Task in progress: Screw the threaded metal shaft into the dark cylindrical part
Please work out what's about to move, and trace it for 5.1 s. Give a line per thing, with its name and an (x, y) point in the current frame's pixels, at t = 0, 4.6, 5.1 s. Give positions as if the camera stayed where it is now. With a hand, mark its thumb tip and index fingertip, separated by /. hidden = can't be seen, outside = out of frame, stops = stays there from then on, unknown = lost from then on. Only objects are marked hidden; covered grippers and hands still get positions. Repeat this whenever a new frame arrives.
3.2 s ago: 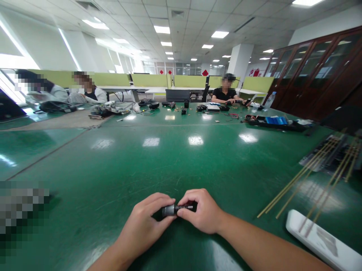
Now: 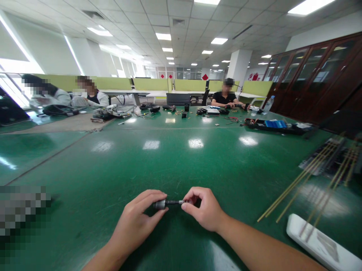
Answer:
right hand: (184, 205)/(184, 205) (183, 216)/(178, 212) (181, 223)/(177, 214)

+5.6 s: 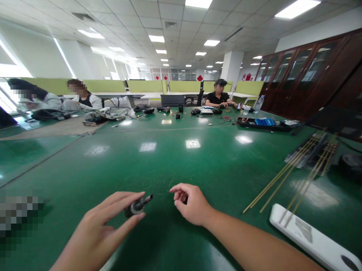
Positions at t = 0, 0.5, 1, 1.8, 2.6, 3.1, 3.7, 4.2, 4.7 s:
dark cylindrical part with metal shaft: (137, 205) (158, 203) (161, 207) (160, 208) (160, 208) (159, 208) (157, 207) (157, 205) (155, 203)
small metal coil spring: (144, 201) (165, 201) (169, 205) (171, 205) (171, 205) (172, 204) (173, 203) (174, 202) (175, 199)
left hand: (142, 216)/(143, 194) (157, 209)/(158, 197) (160, 212)/(163, 201) (159, 213)/(163, 201) (158, 212)/(162, 201) (158, 212)/(162, 200) (157, 212)/(160, 199) (156, 210)/(159, 199) (154, 208)/(157, 196)
right hand: (177, 202)/(171, 192) (174, 208)/(170, 191) (168, 213)/(166, 205) (168, 210)/(168, 207) (170, 210)/(169, 207) (169, 209)/(170, 207) (169, 207)/(171, 206) (170, 206)/(173, 205) (171, 203)/(173, 204)

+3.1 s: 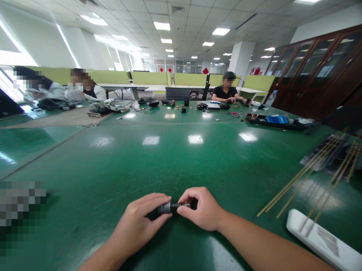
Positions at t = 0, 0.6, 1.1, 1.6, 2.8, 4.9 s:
dark cylindrical part with metal shaft: (168, 208) (167, 207) (166, 205) (163, 203) (162, 201) hidden
small metal coil spring: (182, 205) (184, 204) (184, 203) (185, 200) (187, 198) (187, 194)
left hand: (167, 212)/(172, 200) (166, 212)/(170, 199) (165, 210)/(168, 199) (163, 208)/(166, 196) (161, 207)/(163, 194) (157, 236)/(153, 206)
right hand: (179, 210)/(179, 207) (179, 208)/(181, 207) (180, 207)/(183, 206) (181, 204)/(183, 204) (182, 202)/(184, 201) (187, 191)/(185, 197)

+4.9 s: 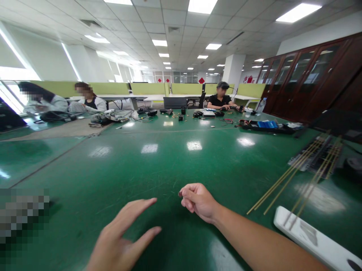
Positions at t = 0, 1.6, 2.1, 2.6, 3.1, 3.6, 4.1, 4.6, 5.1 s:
dark cylindrical part with metal shaft: hidden hidden hidden (136, 192) (172, 200) (172, 201) (171, 206) stops
small metal coil spring: hidden hidden hidden (138, 188) (179, 198) (179, 200) (181, 204) stops
right hand: (181, 191)/(180, 197) (181, 192)/(178, 199) (180, 196)/(179, 200) (182, 194)/(180, 188) (180, 206)/(178, 190) (177, 205)/(176, 202) (177, 208)/(178, 206) stops

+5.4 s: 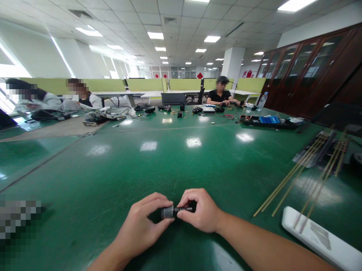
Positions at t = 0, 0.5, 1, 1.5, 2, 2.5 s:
dark cylindrical part with metal shaft: (171, 212) (171, 212) (170, 212) (169, 211) (167, 207) (166, 204)
small metal coil spring: (182, 209) (181, 209) (181, 210) (182, 207) (184, 204) (185, 201)
left hand: (169, 216)/(173, 206) (170, 215)/(173, 206) (169, 216)/(173, 206) (168, 214)/(171, 205) (165, 212)/(169, 202) (164, 209)/(167, 199)
right hand: (179, 214)/(179, 212) (178, 215)/(180, 212) (179, 215)/(181, 212) (179, 213)/(181, 210) (180, 209)/(183, 207) (181, 205)/(183, 204)

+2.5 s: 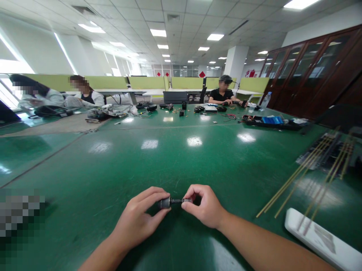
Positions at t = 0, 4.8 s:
right hand: (183, 204)/(186, 203) (183, 226)/(176, 219)

